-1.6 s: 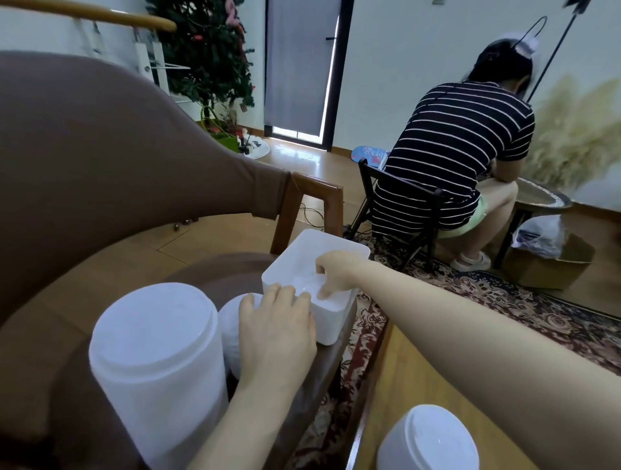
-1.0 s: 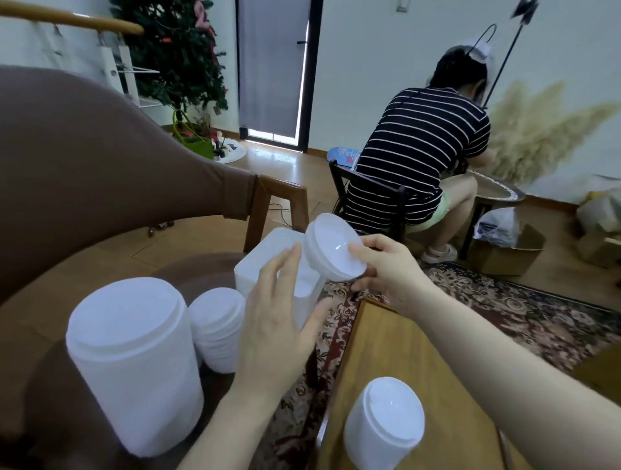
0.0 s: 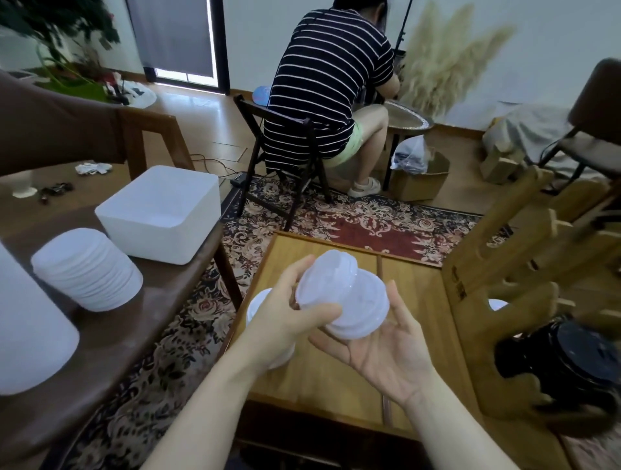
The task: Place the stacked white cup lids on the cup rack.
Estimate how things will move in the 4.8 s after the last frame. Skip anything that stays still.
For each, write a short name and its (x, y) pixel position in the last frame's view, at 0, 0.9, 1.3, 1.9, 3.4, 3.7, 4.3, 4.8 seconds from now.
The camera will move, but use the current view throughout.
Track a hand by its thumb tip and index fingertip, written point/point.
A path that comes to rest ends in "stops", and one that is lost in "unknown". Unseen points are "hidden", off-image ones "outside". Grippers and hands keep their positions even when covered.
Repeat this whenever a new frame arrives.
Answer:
small bunch of white cup lids: (343, 294) (341, 293) (340, 298) (335, 323) (349, 298) (352, 305) (308, 302) (271, 307)
medium stack of white cup lids: (260, 312) (260, 312) (260, 312) (260, 312) (260, 312) (260, 312) (270, 327) (264, 336)
left hand: (345, 324)/(321, 262) (357, 316)/(338, 273) (355, 328)/(334, 275) (338, 340)/(339, 305) (326, 293)/(341, 290) (333, 301)/(348, 301) (276, 352)/(243, 293) (280, 349)/(260, 299)
right hand: (372, 282)/(323, 288) (317, 319)/(367, 266) unknown

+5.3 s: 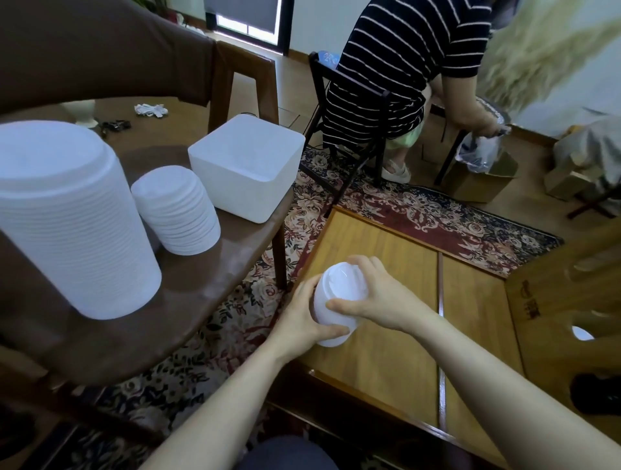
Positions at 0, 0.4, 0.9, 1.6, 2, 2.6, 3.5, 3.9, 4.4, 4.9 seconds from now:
medium stack of white cup lids: (334, 316) (340, 303) (346, 303) (353, 304) (360, 300) (454, 284) outside outside outside outside
left hand: (351, 328)/(332, 271) (330, 267)/(331, 265) (343, 268)/(342, 276) (352, 279)/(347, 283) (362, 276)/(356, 282) (482, 270)/(449, 248) outside outside outside outside
right hand: (325, 302)/(341, 256) (373, 292)/(354, 293) (374, 296)/(350, 294) (386, 296)/(365, 295) (397, 297)/(373, 295) (517, 287)/(472, 276) outside outside outside outside

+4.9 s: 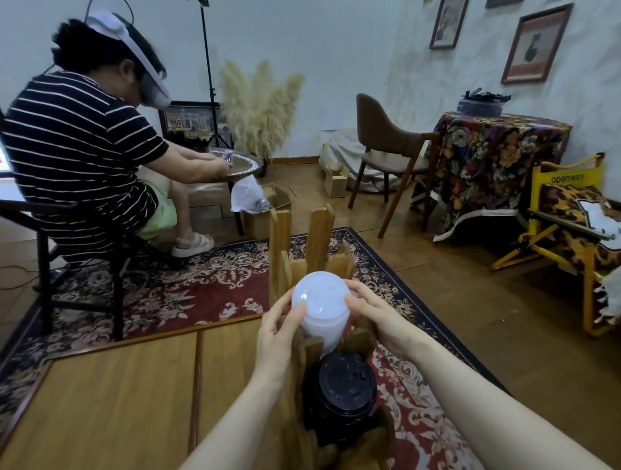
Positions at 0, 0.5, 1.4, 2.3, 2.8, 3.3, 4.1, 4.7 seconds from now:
medium stack of white cup lids: (320, 309) (320, 325) (319, 335) stops
left hand: (308, 299)/(302, 284) (301, 321)/(302, 308) (300, 329)/(297, 303) outside outside outside outside outside
right hand: (341, 296)/(331, 284) (339, 318)/(330, 299) (334, 313)/(327, 292) outside outside outside outside outside

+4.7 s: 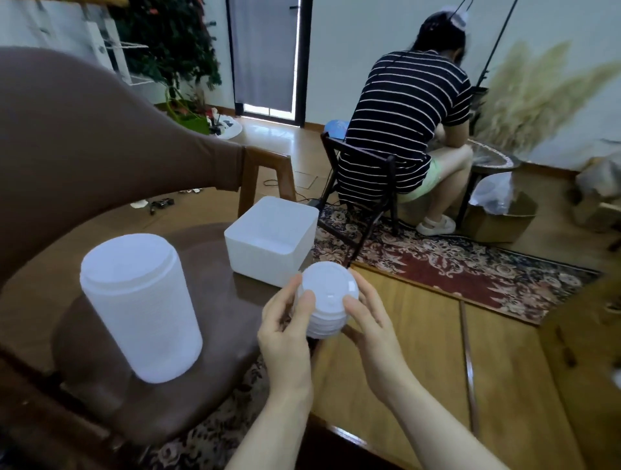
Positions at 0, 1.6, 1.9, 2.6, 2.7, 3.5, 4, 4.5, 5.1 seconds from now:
short stack of white cup lids: (326, 298) outside outside outside outside outside outside outside outside
right hand: (339, 299)/(342, 273) outside outside outside outside outside outside outside outside

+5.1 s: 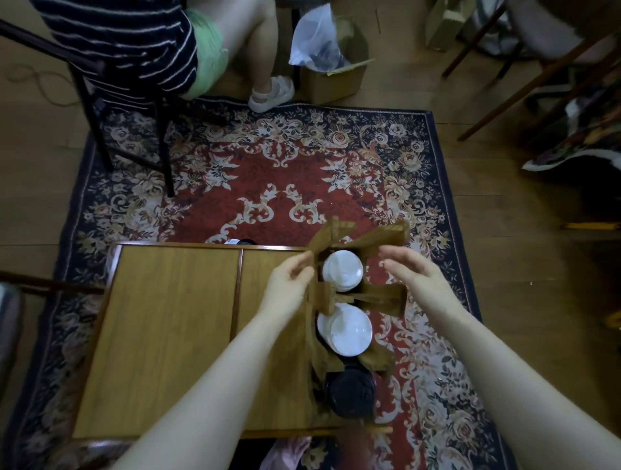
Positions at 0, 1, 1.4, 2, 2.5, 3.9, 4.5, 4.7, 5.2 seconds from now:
tall stack of white cup lids: hidden outside outside outside outside (342, 312) (372, 258) (364, 261) (353, 265)
left hand: (309, 268)/(310, 251) outside outside outside outside (311, 317)/(306, 276) (354, 262)/(343, 242) (352, 263)/(338, 250) (341, 266)/(330, 255)
right hand: (386, 260)/(377, 247) outside outside outside outside (372, 340)/(372, 292) (396, 269)/(394, 247) (389, 269)/(383, 252) (371, 274)/(369, 262)

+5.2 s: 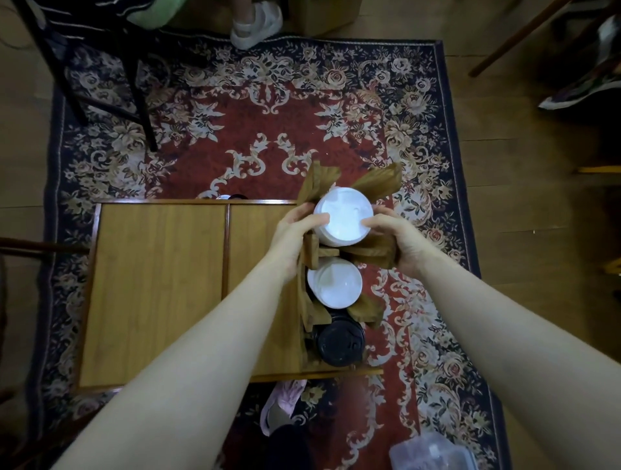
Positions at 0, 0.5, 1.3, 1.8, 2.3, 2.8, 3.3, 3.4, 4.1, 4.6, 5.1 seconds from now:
tall stack of white cup lids: hidden hidden hidden outside outside outside outside outside (236, 341) (350, 307) (350, 285)
left hand: (328, 218)/(317, 206) (318, 219)/(315, 207) (200, 264)/(196, 229) outside outside outside outside outside (212, 379)/(225, 306) (346, 327)/(326, 282) (345, 298)/(332, 273)
right hand: (360, 225)/(360, 212) (360, 220)/(351, 210) (314, 249)/(310, 213) outside outside outside outside outside (243, 371)/(262, 315) (367, 337)/(364, 295) (358, 303)/(360, 273)

